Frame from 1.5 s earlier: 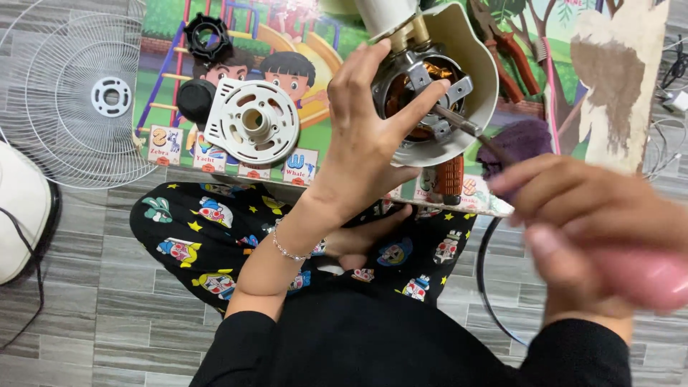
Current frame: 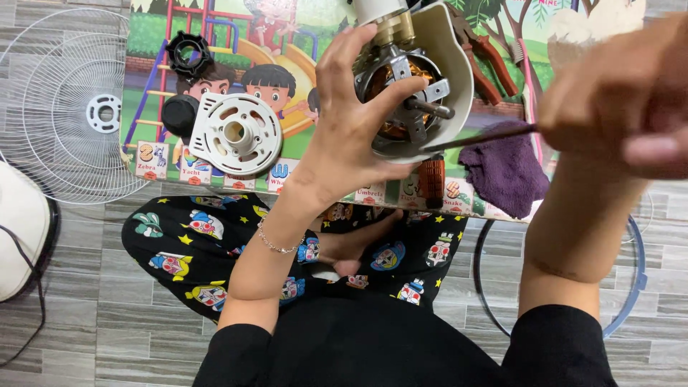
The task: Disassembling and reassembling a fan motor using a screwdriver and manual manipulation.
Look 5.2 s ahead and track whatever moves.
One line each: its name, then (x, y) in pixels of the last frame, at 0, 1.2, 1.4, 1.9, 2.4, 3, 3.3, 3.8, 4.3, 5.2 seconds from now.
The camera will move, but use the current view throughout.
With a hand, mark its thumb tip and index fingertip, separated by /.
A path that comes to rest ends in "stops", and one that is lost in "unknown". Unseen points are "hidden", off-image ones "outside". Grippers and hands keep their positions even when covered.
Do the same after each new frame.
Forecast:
pink-handled screwdriver: (570, 127) (552, 139) (503, 202) (427, 246) (436, 236) (544, 205) (529, 203) (602, 108) (580, 175) (574, 148)
left hand: (416, 151)/(424, 82) (422, 142)/(424, 82) (433, 140)/(425, 77) (425, 142)/(425, 81) (419, 140)/(426, 78) (423, 144)/(423, 79) (428, 142)/(423, 80) (417, 143)/(422, 80) stops
right hand: (636, 155)/(661, 140) (575, 194)/(625, 199) (464, 235)/(506, 252) (400, 310)/(417, 294) (429, 326)/(447, 298) (534, 261)/(585, 282) (498, 236)/(550, 245) (593, 124)/(634, 117) (538, 193)/(600, 176) (614, 205)/(653, 221)

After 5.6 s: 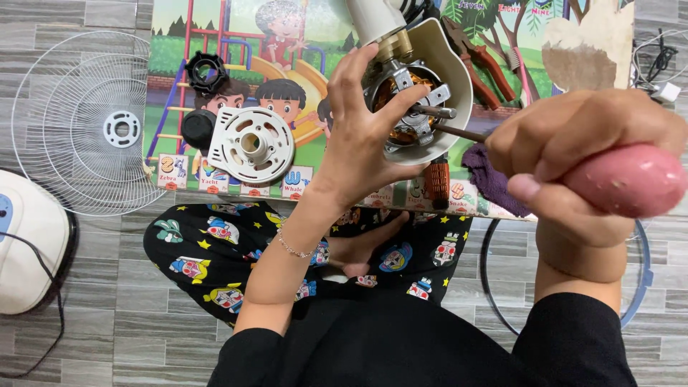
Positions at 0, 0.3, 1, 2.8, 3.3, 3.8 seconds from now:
pink-handled screwdriver: (559, 163) (544, 194) (513, 137) (475, 136) stops
fan body with motor and housing: (412, 97) (411, 98) (417, 102) (435, 112) (435, 120) (419, 102)
left hand: (428, 150)/(426, 87) (428, 149)/(426, 87) (430, 160)/(431, 90) (444, 163)/(449, 102) (442, 172)/(446, 111) (429, 157)/(431, 91)
right hand: (520, 190)/(568, 180) (476, 201)/(521, 220) (484, 139)/(502, 112) unknown

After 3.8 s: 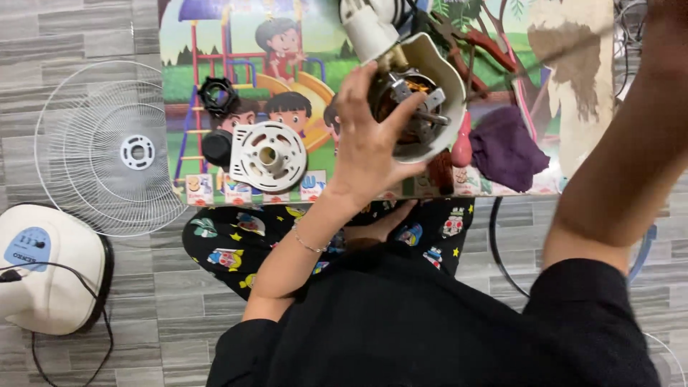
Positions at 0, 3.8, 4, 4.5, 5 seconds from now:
blue-handled screwdriver: (586, 43) (610, 73) (517, 37) (425, 30) (425, 30)
fan body with motor and housing: (414, 102) (402, 81) stops
left hand: (429, 149)/(423, 92) (417, 127)/(411, 69) stops
right hand: outside/(656, 28) (677, 60)/(635, 75) (507, 27)/outside (471, 53)/(478, 52) (431, 106)/(442, 100)

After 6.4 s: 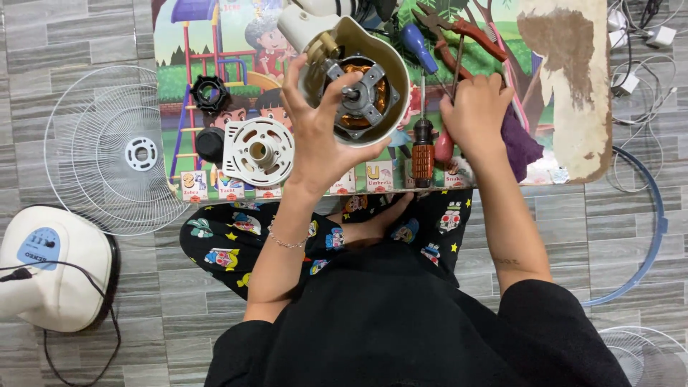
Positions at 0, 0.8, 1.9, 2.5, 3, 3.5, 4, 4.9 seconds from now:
pink-handled screwdriver: (449, 113) (666, 121) hidden hidden hidden outside hidden hidden
blue-handled screwdriver: (435, 77) hidden hidden hidden hidden outside hidden hidden
fan body with motor and housing: (357, 86) (369, 78) (366, 88) (362, 103) (354, 89) (352, 81) (384, 41) (385, 39)
left hand: (385, 136)/(357, 75) (395, 131)/(373, 71) (390, 137)/(372, 75) (372, 121)/(362, 96) (362, 103)/(354, 79) (379, 119)/(355, 77) (413, 94)/(389, 27) (415, 92)/(391, 25)
right hand: (448, 96)/(465, 95) (677, 75)/(674, 67) outside outside outside outside outside (430, 155)/(431, 140)

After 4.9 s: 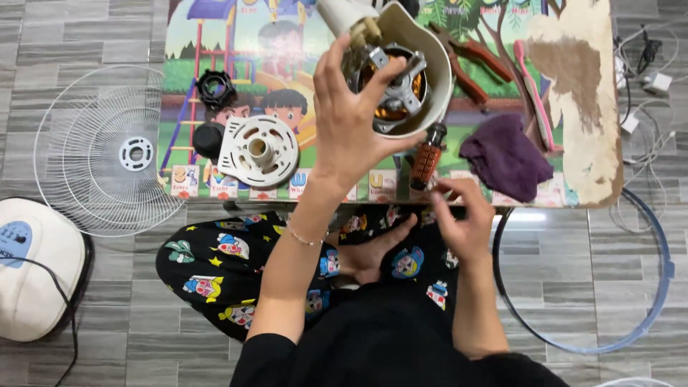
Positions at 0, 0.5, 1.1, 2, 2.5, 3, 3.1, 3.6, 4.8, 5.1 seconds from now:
fan body with motor and housing: (396, 77) (398, 74) (402, 79) (411, 72) (399, 99) (396, 90) (401, 89) (394, 68) stops
white slotted motor cover: (259, 149) (259, 149) (260, 140) (337, 71) (431, 61) (393, 73) (395, 74) (408, 74) (407, 83) (411, 80)
left hand: (422, 132)/(403, 63) (392, 137)/(331, 40) (264, 152)/(265, 124) (310, 77)/(275, 25) (408, 77)/(456, 11) (384, 90)/(439, 32) (386, 90)/(438, 34) (393, 150)/(342, 13) (416, 139)/(357, 54) (418, 135)/(358, 56)
right hand: (435, 197)/(437, 182) (401, 134)/(412, 129) (396, 137)/(410, 136) (406, 146)/(402, 132) (405, 148)/(403, 134) (397, 152)/(397, 140) (400, 151)/(399, 140) (434, 189)/(435, 171) (445, 65)/(446, 26) (454, 63)/(449, 27)

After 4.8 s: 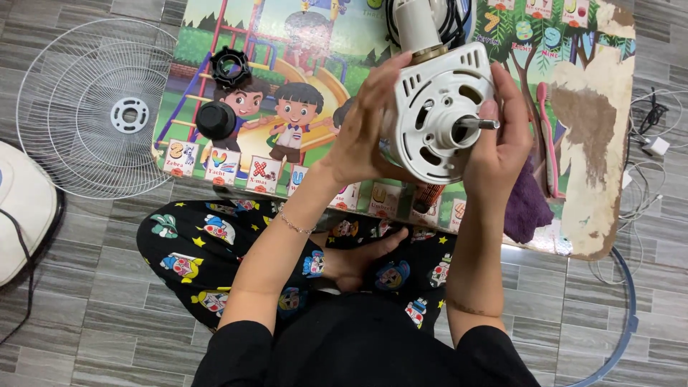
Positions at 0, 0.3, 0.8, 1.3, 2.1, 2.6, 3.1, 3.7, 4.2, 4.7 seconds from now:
fan body with motor and housing: (435, 102) (440, 100) (433, 96) (400, 126) (405, 151) (410, 152) (406, 147) (405, 144) (403, 153) (399, 157)
white slotted motor cover: (446, 116) (450, 114) (446, 109) (408, 146) (410, 172) (418, 173) (415, 168) (414, 164) (412, 174) (411, 179)
left hand: (436, 170)/(406, 78) (439, 166)/(406, 79) (443, 161)/(405, 82) (404, 203)/(356, 102) (349, 188)/(363, 129) (370, 153)/(367, 136) (383, 165)/(369, 129) (376, 171)/(372, 139) (380, 195)/(383, 182) (385, 202)/(382, 183)
right hand: (487, 107)/(497, 69) (497, 107)/(500, 72) (499, 90)/(492, 62) (461, 131)/(459, 104) (436, 157)/(446, 128) (452, 168)/(463, 152) (457, 158)/(452, 134) (414, 186)/(421, 173) (430, 193)/(433, 189) (428, 212)/(434, 203)

